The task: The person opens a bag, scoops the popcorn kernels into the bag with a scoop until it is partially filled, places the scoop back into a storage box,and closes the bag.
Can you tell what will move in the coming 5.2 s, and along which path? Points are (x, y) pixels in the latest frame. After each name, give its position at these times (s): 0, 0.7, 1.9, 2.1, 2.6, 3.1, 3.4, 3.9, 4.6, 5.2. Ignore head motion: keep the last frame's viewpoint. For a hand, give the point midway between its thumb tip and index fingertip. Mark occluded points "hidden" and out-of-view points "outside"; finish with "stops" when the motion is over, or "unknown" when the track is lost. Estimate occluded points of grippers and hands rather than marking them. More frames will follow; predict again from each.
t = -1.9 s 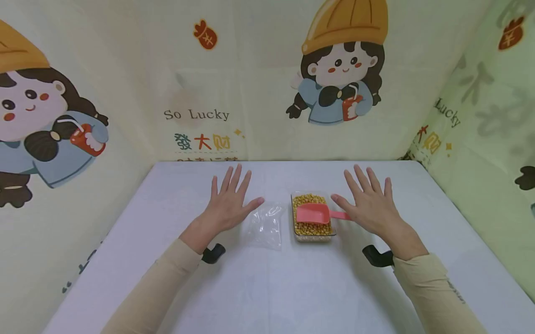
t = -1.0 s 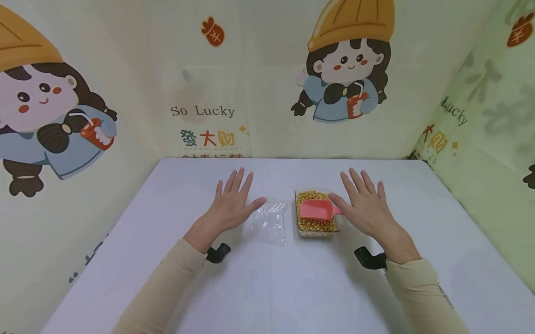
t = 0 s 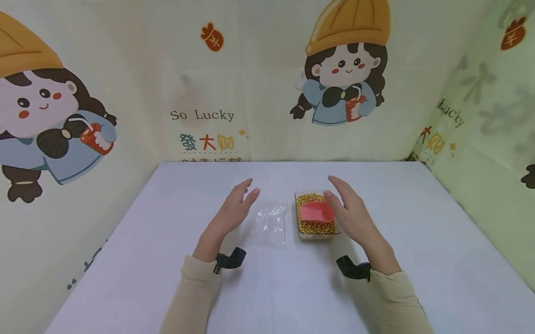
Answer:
clear plastic bag: (268, 225) (268, 225) (268, 225) (268, 225) (268, 225) (266, 220) (266, 218) (263, 214) (272, 202) (280, 196)
left hand: (254, 185) (255, 186) (255, 200) (254, 202) (254, 207) (255, 212) (254, 211) (254, 207) (260, 194) (271, 189)
right hand: (327, 185) (309, 186) (276, 212) (274, 215) (271, 223) (273, 224) (271, 222) (272, 215) (285, 199) (295, 191)

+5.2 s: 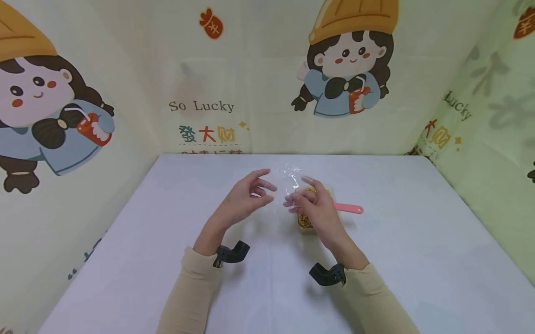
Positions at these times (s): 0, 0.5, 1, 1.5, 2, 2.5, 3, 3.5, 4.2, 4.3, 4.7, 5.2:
clear plastic bag: (282, 190) (278, 197) (290, 197) (298, 198) (296, 200) (291, 201) (296, 204) (301, 207) stops
left hand: (272, 183) (269, 178) (279, 188) (283, 215) (274, 215) (277, 195) (280, 199) (276, 191) (298, 206) (299, 208) (300, 208) (307, 210)
right hand: (297, 186) (293, 194) (303, 190) (313, 184) (323, 182) (318, 186) (308, 195) (306, 202) (303, 203) stops

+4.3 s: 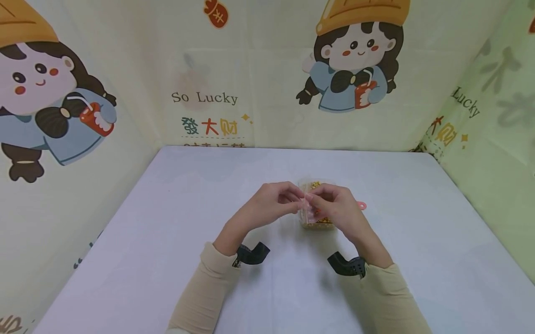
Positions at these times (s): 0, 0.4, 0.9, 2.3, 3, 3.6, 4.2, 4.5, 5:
left hand: (304, 203) (304, 204) (311, 206) (308, 196) (307, 198) (305, 201) (306, 194) (308, 193) (310, 198)

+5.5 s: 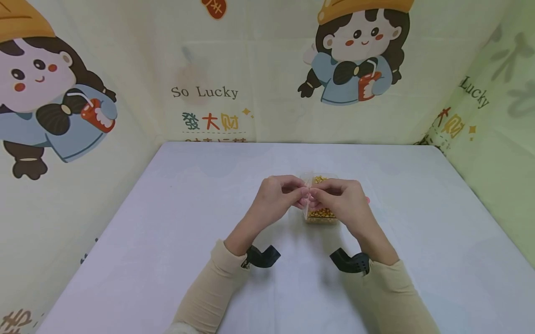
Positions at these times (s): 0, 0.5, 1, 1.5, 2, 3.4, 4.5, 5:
left hand: (309, 192) (301, 195) (304, 192) (296, 189) (303, 192) (320, 199) (315, 200) (308, 198)
right hand: (311, 192) (312, 195) (308, 198) (319, 194) (317, 194) (321, 191) (319, 194) (340, 182)

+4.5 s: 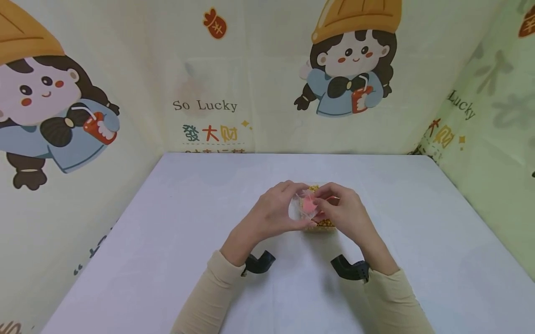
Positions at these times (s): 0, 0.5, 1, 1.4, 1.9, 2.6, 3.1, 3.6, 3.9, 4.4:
clear plastic bag: (303, 205) (299, 205) (296, 204) (291, 202) (288, 200) (288, 202) (288, 201) stops
pink plastic scoop: (313, 204) (313, 204) (313, 204) (326, 204) (325, 204) (322, 204) (319, 201) (326, 198) (329, 198) (331, 196)
left hand: (311, 207) (305, 205) (302, 206) (298, 203) (295, 201) stops
right hand: (315, 201) (335, 190) (361, 189) (351, 200) (353, 202) (346, 193) (344, 190) (355, 189) stops

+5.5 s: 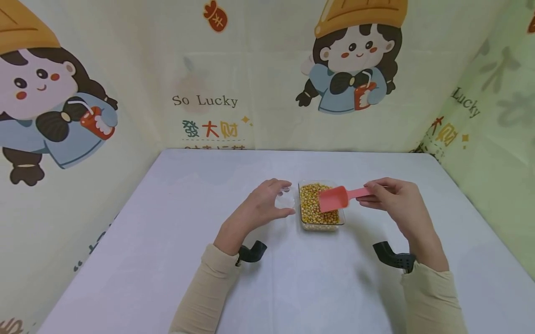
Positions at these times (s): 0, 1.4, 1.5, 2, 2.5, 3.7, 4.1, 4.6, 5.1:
pink plastic scoop: (340, 197) (338, 201) (336, 201) (334, 202) (332, 201) (329, 203) (332, 203) stops
right hand: (369, 185) (358, 191) (355, 191) (353, 190) (349, 190) (347, 194) (352, 193) (355, 193) (357, 193)

